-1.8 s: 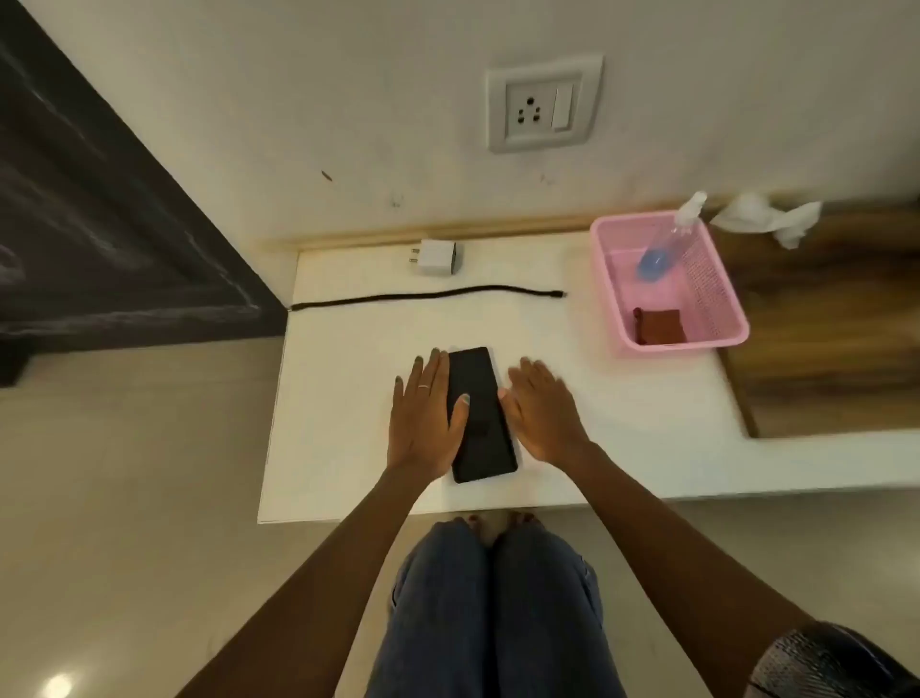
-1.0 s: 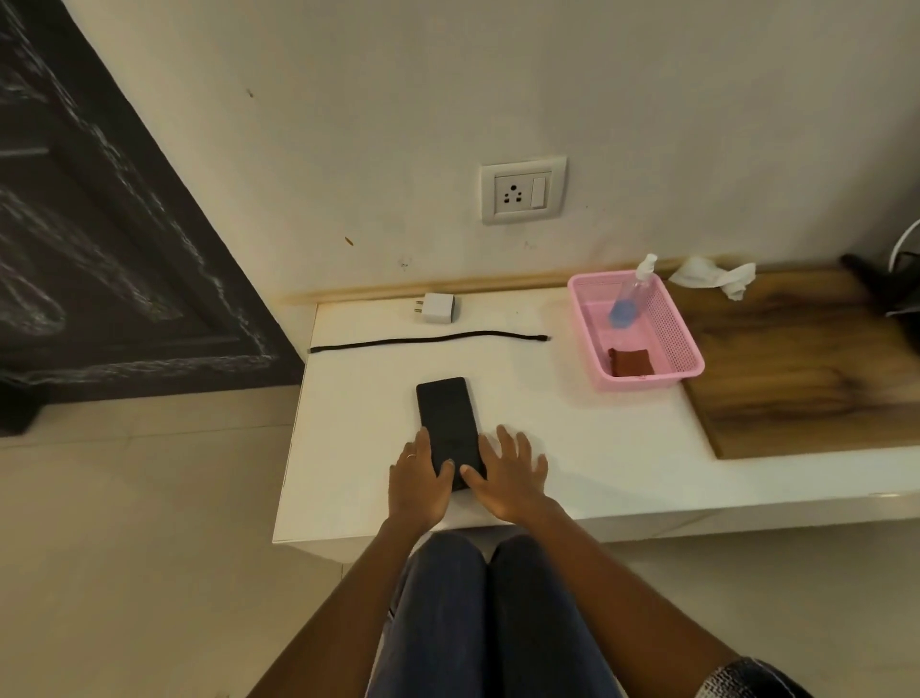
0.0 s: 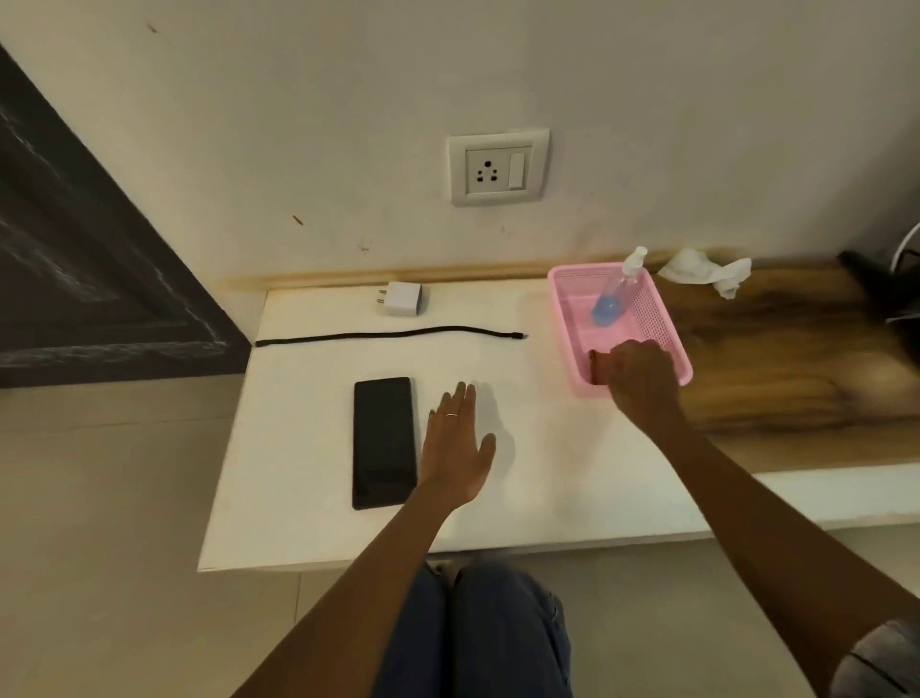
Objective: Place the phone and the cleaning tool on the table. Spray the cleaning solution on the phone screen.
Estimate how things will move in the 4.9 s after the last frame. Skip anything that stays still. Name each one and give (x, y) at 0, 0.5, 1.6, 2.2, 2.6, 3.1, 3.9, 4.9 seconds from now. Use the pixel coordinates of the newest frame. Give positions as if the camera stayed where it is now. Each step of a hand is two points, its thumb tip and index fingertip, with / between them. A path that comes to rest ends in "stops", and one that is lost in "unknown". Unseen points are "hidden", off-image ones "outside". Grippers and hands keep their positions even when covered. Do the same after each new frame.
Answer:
black smartphone: (384, 442) (384, 442) (384, 442) (384, 442) (384, 442) (384, 442) (379, 432) (405, 438)
small rust-red cloth: (602, 366) (605, 367) (525, 436) stops
clear spray bottle with blue liquid: (618, 292) (618, 292) (618, 292) (618, 292) (618, 292) (614, 289) (490, 428) (489, 446)
left hand: (487, 426)/(465, 379) (488, 427)/(464, 387) (502, 428)/(478, 399) (502, 429)/(477, 399) (497, 424)/(477, 396) (494, 423)/(477, 396) (392, 435)/(391, 414) (434, 440)/(376, 417)
right hand: (611, 353)/(616, 365) (616, 359)/(628, 351) (540, 416)/(541, 401) (579, 332)/(591, 306) (590, 277)/(641, 240) (608, 278)/(642, 243) (475, 429)/(506, 385) (463, 457)/(492, 406)

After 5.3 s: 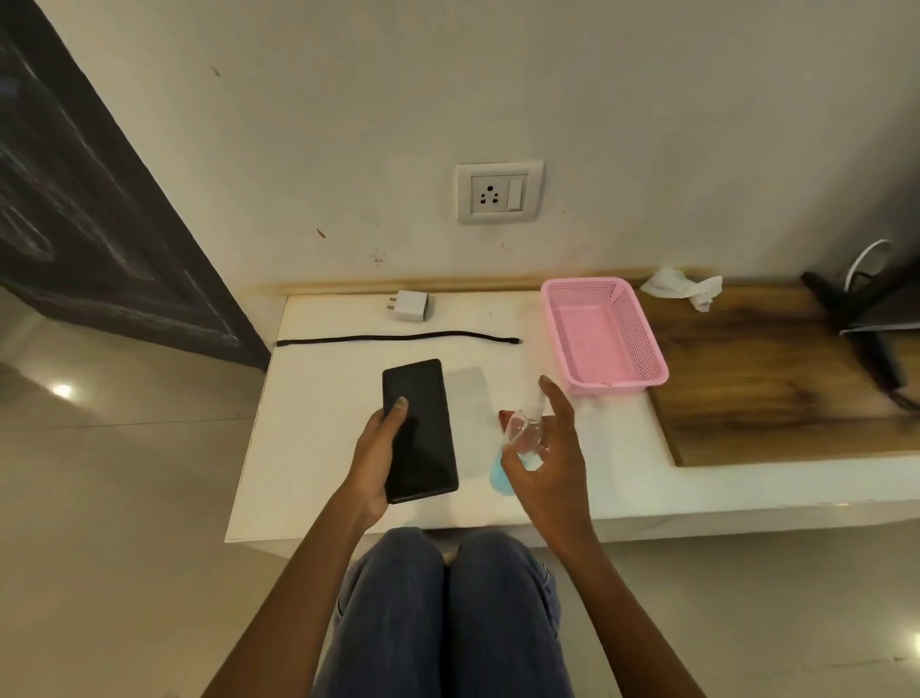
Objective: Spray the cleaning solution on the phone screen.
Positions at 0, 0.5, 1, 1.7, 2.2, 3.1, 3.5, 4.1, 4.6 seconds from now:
black smartphone: (420, 430) (442, 450) (429, 482) (444, 484) (425, 472) (398, 467) (400, 458) (409, 458) (417, 461)
clear spray bottle with blue liquid: (517, 450) (560, 583) outside (460, 556) outside (445, 406) stops
left hand: (403, 401)/(409, 410) (388, 428)/(464, 433) (378, 457)/(477, 465) (393, 465)/(464, 456) (367, 455)/(446, 452) (352, 443)/(417, 439) (360, 432)/(418, 430) (372, 430)/(428, 429) (383, 431)/(440, 435)
right hand: (497, 439)/(537, 385) (547, 471)/(553, 394) (525, 554)/(477, 454) (454, 464)/(458, 389) (487, 566)/(486, 494) (443, 394)/(458, 375) (441, 396)/(459, 371) (534, 420)/(553, 402) (528, 427)/(534, 424)

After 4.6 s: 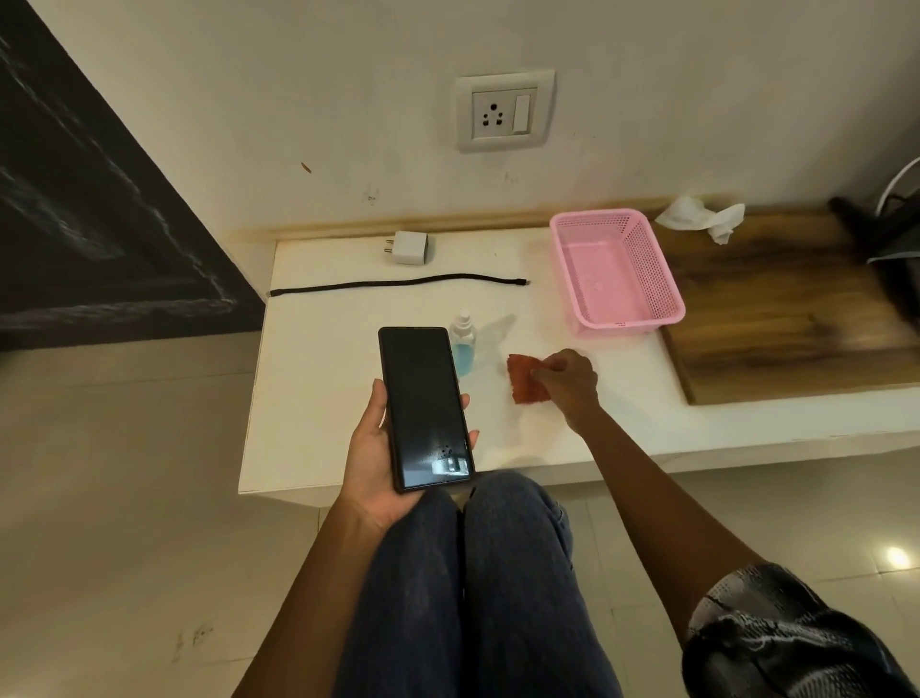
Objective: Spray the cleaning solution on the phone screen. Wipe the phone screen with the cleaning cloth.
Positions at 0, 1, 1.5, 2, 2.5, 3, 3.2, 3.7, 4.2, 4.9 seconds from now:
black smartphone: (425, 409) (444, 508) (434, 550) (444, 548) (454, 552) (453, 554) (447, 564) (450, 554) stops
small rust-red cloth: (528, 379) (562, 450) (462, 518) (475, 461) (471, 474) (467, 485) (466, 490) (483, 471) hidden hidden
left hand: (389, 379)/(448, 381) (391, 475)/(477, 459) (362, 513)/(471, 502) (370, 505)/(484, 499) (388, 510)/(500, 503) (387, 508)/(496, 514) (387, 517)/(493, 515) (382, 512)/(489, 496) (389, 515)/(496, 502) (391, 507)/(495, 514)
right hand: (537, 371)/(543, 368) (531, 407)/(575, 357) (483, 502)/(456, 447) (509, 487)/(486, 431) (523, 479)/(511, 414) (514, 479)/(491, 418) (513, 512)/(480, 461) (514, 499)/(488, 444) (498, 464)/(478, 417) (503, 486)/(471, 424)

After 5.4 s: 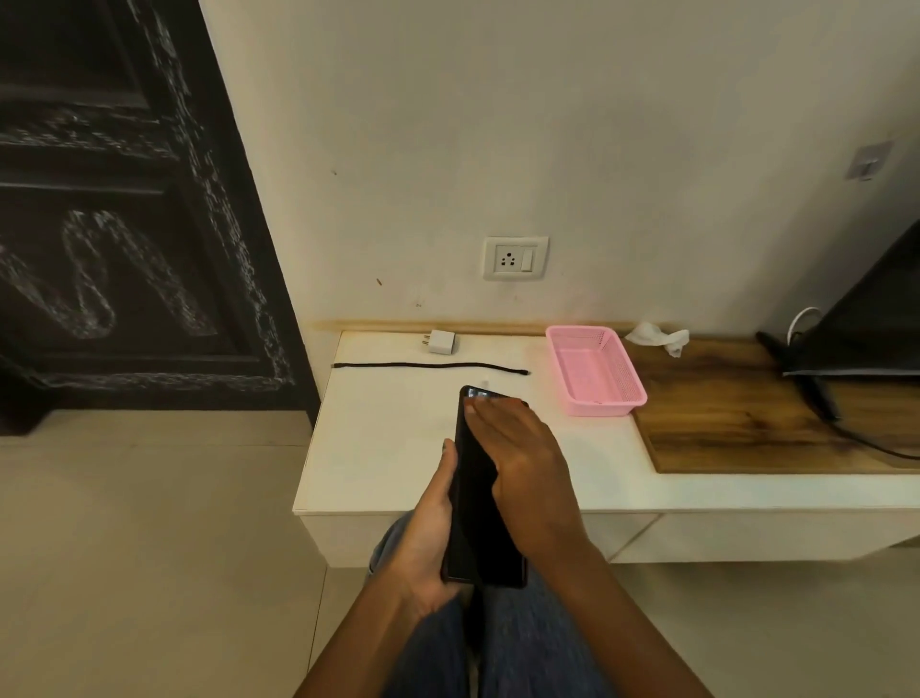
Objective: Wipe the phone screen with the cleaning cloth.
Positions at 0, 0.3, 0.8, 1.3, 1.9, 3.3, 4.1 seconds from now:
left hand: (459, 447)/(512, 459) (465, 448)/(515, 463) (435, 438)/(503, 448) (440, 437)/(515, 449) (424, 428)/(509, 446) (415, 435)/(503, 455) (406, 428)/(490, 445)
right hand: (490, 440)/(474, 412) (490, 439)/(480, 407) (496, 468)/(479, 427) (512, 461)/(500, 418) (503, 481)/(484, 440) (513, 496)/(507, 446) (509, 502)/(496, 451)

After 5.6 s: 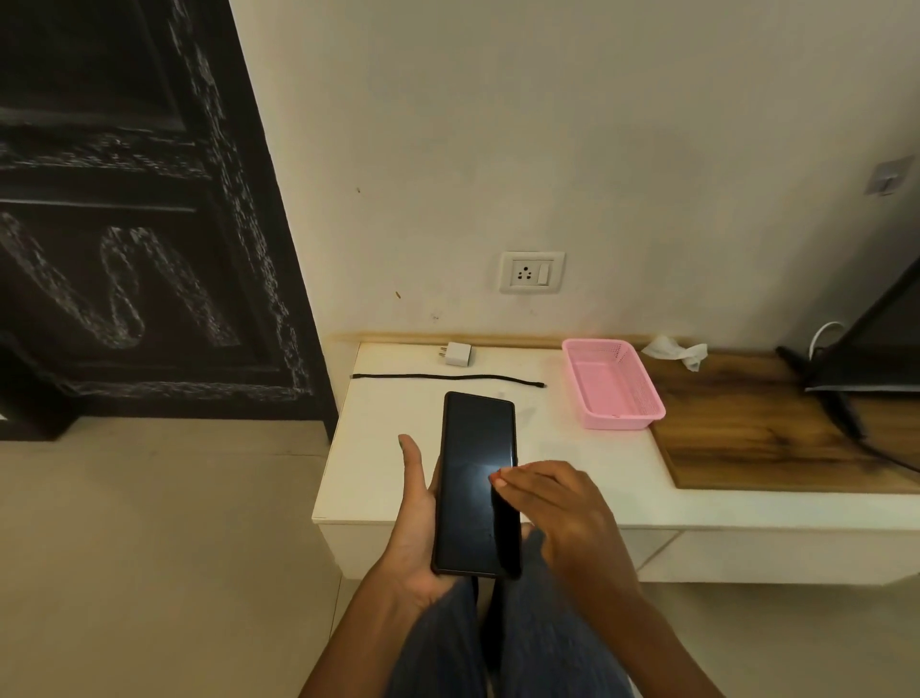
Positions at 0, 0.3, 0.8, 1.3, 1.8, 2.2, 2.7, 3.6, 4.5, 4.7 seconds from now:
black smartphone: (477, 484) (476, 484) (484, 485) (483, 489) (487, 492) (489, 492) (502, 501) (492, 517) (500, 493) (493, 493)
small rust-red cloth: (499, 478) (494, 493) (511, 463) (493, 479) (493, 466) (495, 485) (497, 470) hidden hidden hidden
left hand: (413, 436)/(494, 455) (409, 438)/(493, 460) (415, 436)/(500, 455) (416, 438)/(501, 462) (419, 442)/(506, 467) (419, 442)/(511, 473) (433, 447)/(524, 478) (391, 459)/(515, 491) (403, 438)/(515, 464) (401, 441)/(512, 463)
right hand: (527, 499)/(507, 475) (506, 533)/(495, 500) (525, 521)/(516, 469) (518, 523)/(499, 483) (516, 538)/(495, 480) (498, 541)/(472, 506) (526, 523)/(497, 481) (503, 587)/(454, 551) (509, 526)/(483, 494) (484, 551)/(467, 527)

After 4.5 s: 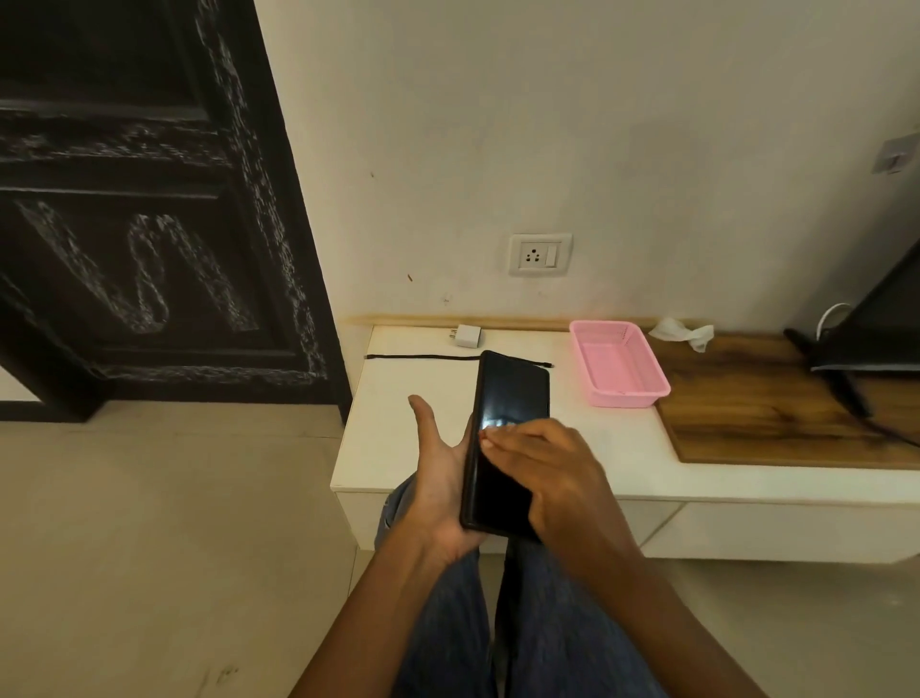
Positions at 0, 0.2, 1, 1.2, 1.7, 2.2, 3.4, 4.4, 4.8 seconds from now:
black smartphone: (507, 445) (501, 446) (498, 436) (493, 437) (486, 431) (485, 430) (481, 431) (512, 435) (505, 437)
small rust-red cloth: hidden hidden (489, 445) (480, 470) (481, 459) (500, 456) (482, 491) (495, 430) hidden
left hand: (418, 393)/(521, 421) (416, 396)/(519, 422) (415, 387)/(510, 411) (412, 391)/(510, 412) (406, 385)/(502, 406) (406, 387)/(499, 400) (402, 395)/(491, 394) (425, 396)/(517, 407) (418, 401)/(518, 412)
right hand: (515, 472)/(492, 442) (493, 492)/(477, 471) (515, 469)/(494, 450) (503, 485)/(483, 470) (498, 490)/(478, 472) (520, 479)/(509, 457) (497, 514)/(481, 498) (516, 448)/(500, 434) (500, 482)/(477, 467)

